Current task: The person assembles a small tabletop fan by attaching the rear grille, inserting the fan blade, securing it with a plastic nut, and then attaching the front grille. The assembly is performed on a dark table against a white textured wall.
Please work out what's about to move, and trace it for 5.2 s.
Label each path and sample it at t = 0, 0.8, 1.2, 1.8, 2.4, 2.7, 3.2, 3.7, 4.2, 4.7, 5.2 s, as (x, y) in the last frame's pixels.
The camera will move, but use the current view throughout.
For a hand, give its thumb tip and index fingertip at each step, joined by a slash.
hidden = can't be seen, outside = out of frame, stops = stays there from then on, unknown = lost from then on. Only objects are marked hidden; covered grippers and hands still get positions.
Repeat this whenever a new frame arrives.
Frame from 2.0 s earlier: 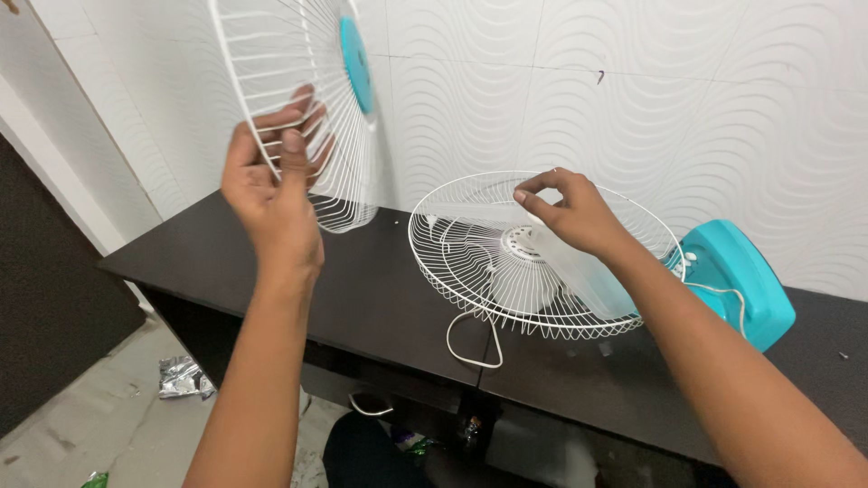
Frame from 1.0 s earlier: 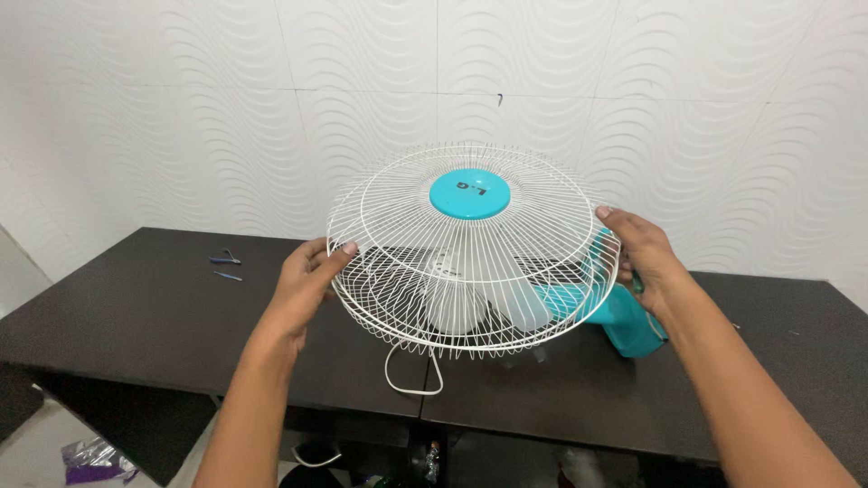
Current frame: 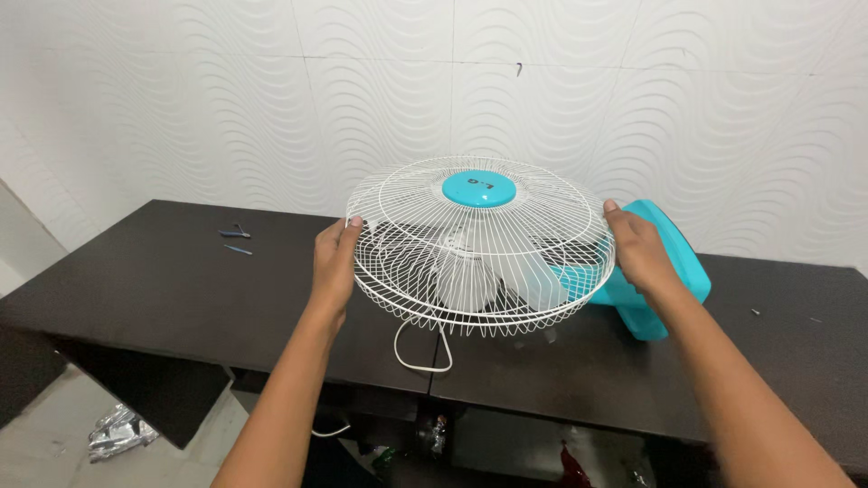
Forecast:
left hand: (357, 217)/(376, 225) (364, 223)/(349, 203) (376, 222)/(376, 213) (364, 208)/(369, 204) (357, 194)/(366, 190) (347, 196)/(360, 192) (342, 192)/(350, 189) (341, 173)/(369, 178) (338, 181)/(380, 192) (339, 190)/(376, 201) (337, 198)/(372, 207)
right hand: (609, 202)/(595, 229) (603, 208)/(605, 223) (600, 209)/(610, 225) (599, 209)/(617, 227) (600, 211)/(616, 230) (600, 204)/(614, 225) (600, 201)/(610, 224) (616, 190)/(607, 206) (619, 186)/(612, 195) (614, 199)/(606, 208) (618, 202)/(614, 211)

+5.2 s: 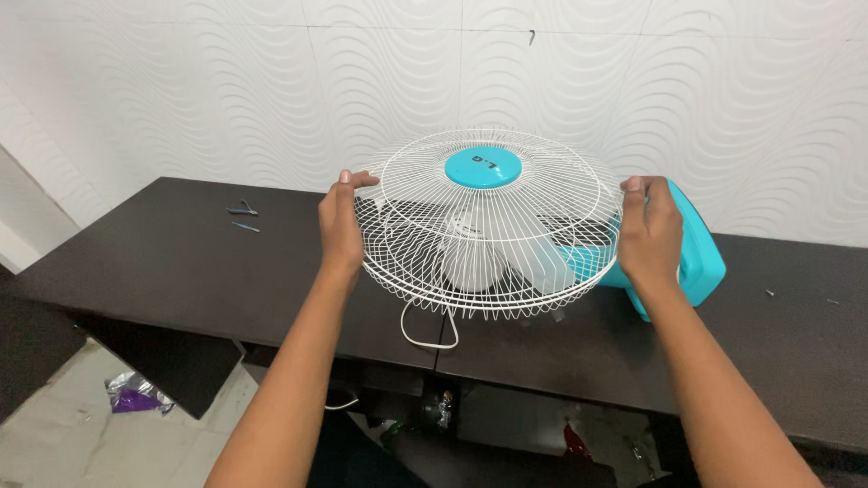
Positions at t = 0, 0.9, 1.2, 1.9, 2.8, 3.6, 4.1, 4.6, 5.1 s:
left hand: (341, 173)/(377, 183) (365, 171)/(383, 172) (399, 185)/(403, 174) (401, 185)/(407, 183) (397, 183)/(404, 189) (394, 184)/(394, 182) (374, 182)/(365, 171) (367, 185)/(363, 173) (370, 190)/(360, 170)
right hand: (633, 179)/(628, 188) (642, 197)/(634, 210) (633, 206)/(628, 213) (622, 208)/(621, 215) (611, 220)/(617, 228) (603, 221)/(619, 224) (593, 230)/(616, 235) (595, 239)/(619, 242) (663, 225)/(644, 230)

